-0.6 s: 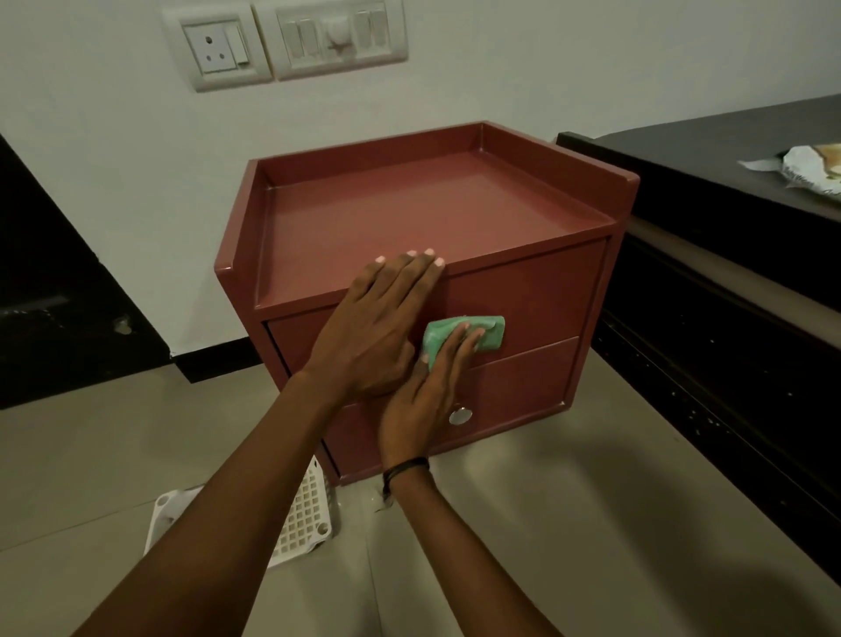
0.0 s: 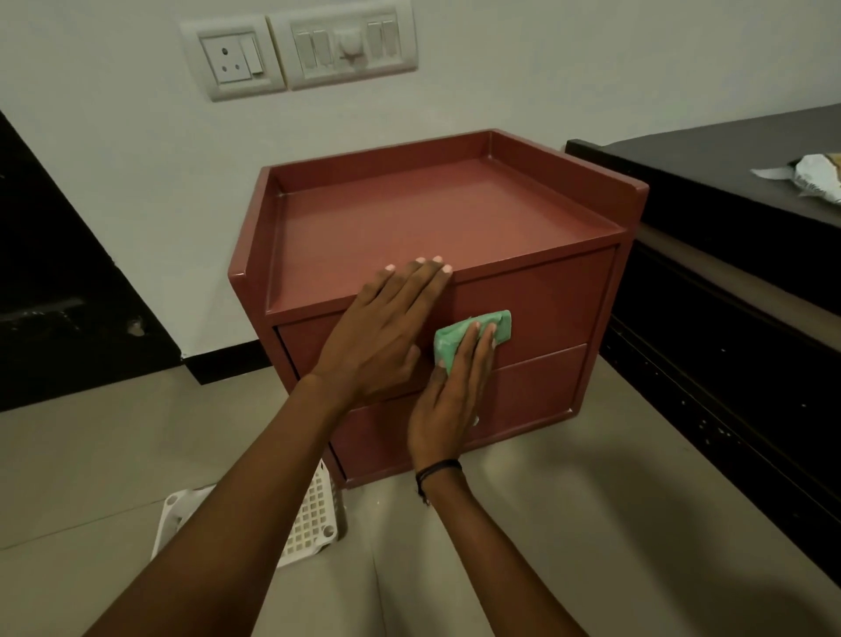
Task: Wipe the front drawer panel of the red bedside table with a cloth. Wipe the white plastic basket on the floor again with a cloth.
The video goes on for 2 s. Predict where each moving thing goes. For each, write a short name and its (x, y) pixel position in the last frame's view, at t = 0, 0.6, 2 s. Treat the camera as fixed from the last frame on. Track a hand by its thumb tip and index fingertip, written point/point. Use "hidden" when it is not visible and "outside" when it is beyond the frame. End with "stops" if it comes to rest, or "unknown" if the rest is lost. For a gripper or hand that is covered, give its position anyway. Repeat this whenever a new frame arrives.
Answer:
green cloth: (470, 338) (446, 343) (224, 519)
left hand: (402, 346)/(439, 268) (352, 388)/(379, 317) (188, 578)/(154, 533)
right hand: (443, 359)/(479, 326) (417, 373)/(446, 331) (272, 520)/(209, 501)

